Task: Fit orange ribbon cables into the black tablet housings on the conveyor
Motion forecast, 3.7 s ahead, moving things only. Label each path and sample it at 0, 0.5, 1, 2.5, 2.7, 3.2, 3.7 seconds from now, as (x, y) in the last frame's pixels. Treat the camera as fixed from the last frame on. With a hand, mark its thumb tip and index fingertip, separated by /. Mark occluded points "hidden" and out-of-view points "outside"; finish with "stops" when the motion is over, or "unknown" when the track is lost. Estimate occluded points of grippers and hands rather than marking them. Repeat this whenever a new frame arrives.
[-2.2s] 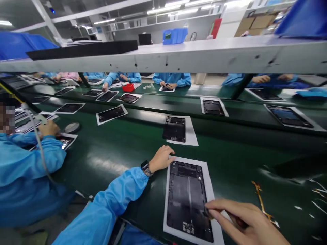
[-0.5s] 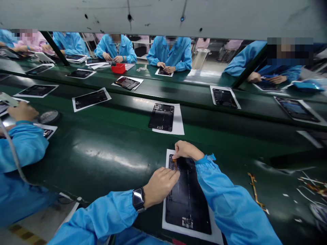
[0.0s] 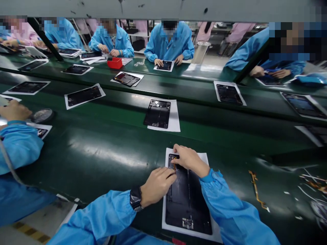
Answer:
orange ribbon cable: (174, 165) (176, 167) (182, 165) (161, 173) (158, 172) (159, 175) (160, 174)
left hand: (173, 179)/(176, 178) (174, 185)/(177, 182) (173, 185)/(176, 182) (169, 196)/(175, 171) stops
right hand: (173, 161)/(175, 153) (174, 160)/(178, 152) (174, 159)/(179, 152) (177, 187)/(175, 185) (176, 189)/(173, 187) (178, 188)/(173, 187) (181, 189)/(173, 191)

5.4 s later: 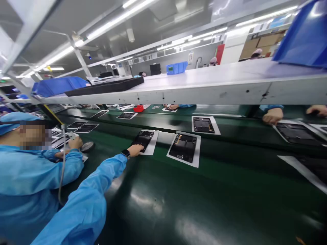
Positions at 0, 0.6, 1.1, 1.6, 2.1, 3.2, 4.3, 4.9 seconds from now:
black tablet housing on white sheet: (143, 141) (159, 173) (185, 224) (183, 234) (195, 238) (200, 240) stops
orange ribbon cable: hidden hidden outside outside outside (186, 200) (187, 200) (187, 203)

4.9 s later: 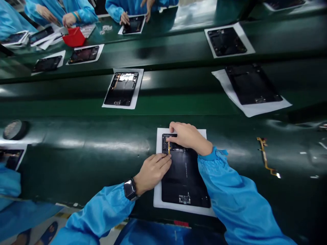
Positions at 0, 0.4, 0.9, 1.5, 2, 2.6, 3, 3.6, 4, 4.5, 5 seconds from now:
black tablet housing on white sheet: (184, 170) (184, 170) (184, 170) (184, 170) (184, 170) (184, 170) (184, 170) (186, 163) (158, 127) (129, 93) (129, 93)
black tablet housing on white sheet: (251, 84) (251, 84) (251, 84) (251, 84) (251, 84) (251, 84) (251, 84) (251, 84) (251, 84) (251, 84) (188, 88)
orange ribbon cable: (169, 148) (169, 147) (169, 149) (170, 151) (170, 150) (170, 150) (170, 151) (169, 151) (148, 118) (120, 90) (120, 90)
orange ribbon cable: (265, 158) (265, 158) (265, 158) (265, 158) (265, 158) (265, 158) (265, 158) (265, 158) (263, 151) (213, 148) (208, 154)
left hand: (168, 165)/(172, 162) (173, 169)/(172, 162) (166, 174)/(170, 165) (162, 173)/(165, 157) (164, 175)/(165, 158) (164, 175)/(165, 157) (164, 175)/(164, 158) (170, 135)/(169, 128) (151, 103)/(154, 103) (175, 82)/(171, 80) (205, 107)/(205, 103)
right hand: (168, 139)/(173, 133) (174, 137)/(173, 133) (181, 155)/(187, 159) (172, 167)/(170, 167) (168, 166)/(170, 169) (165, 168)/(165, 167) (167, 166)/(169, 168) (197, 157)/(194, 155) (265, 136)/(267, 137) (221, 144)/(218, 143) (221, 147)/(219, 150)

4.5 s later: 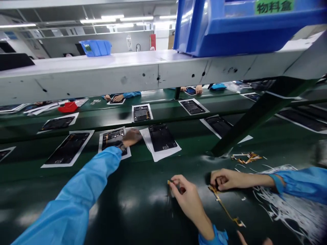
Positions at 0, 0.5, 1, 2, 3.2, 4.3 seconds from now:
black tablet housing on white sheet: (162, 137) (158, 138) (158, 216) (161, 226) stops
orange ribbon cable: (170, 189) (164, 195) (197, 215) (145, 192) (147, 195) (148, 195)
left hand: (142, 137)/(140, 135) (164, 152)/(164, 150) outside (142, 211)/(145, 208) (142, 216)/(147, 211) (144, 219)/(149, 214)
right hand: (171, 183)/(171, 183) (169, 186)/(171, 189) (207, 223)/(203, 214) (147, 183)/(145, 183) (147, 186)/(148, 179) (147, 185)/(150, 178)

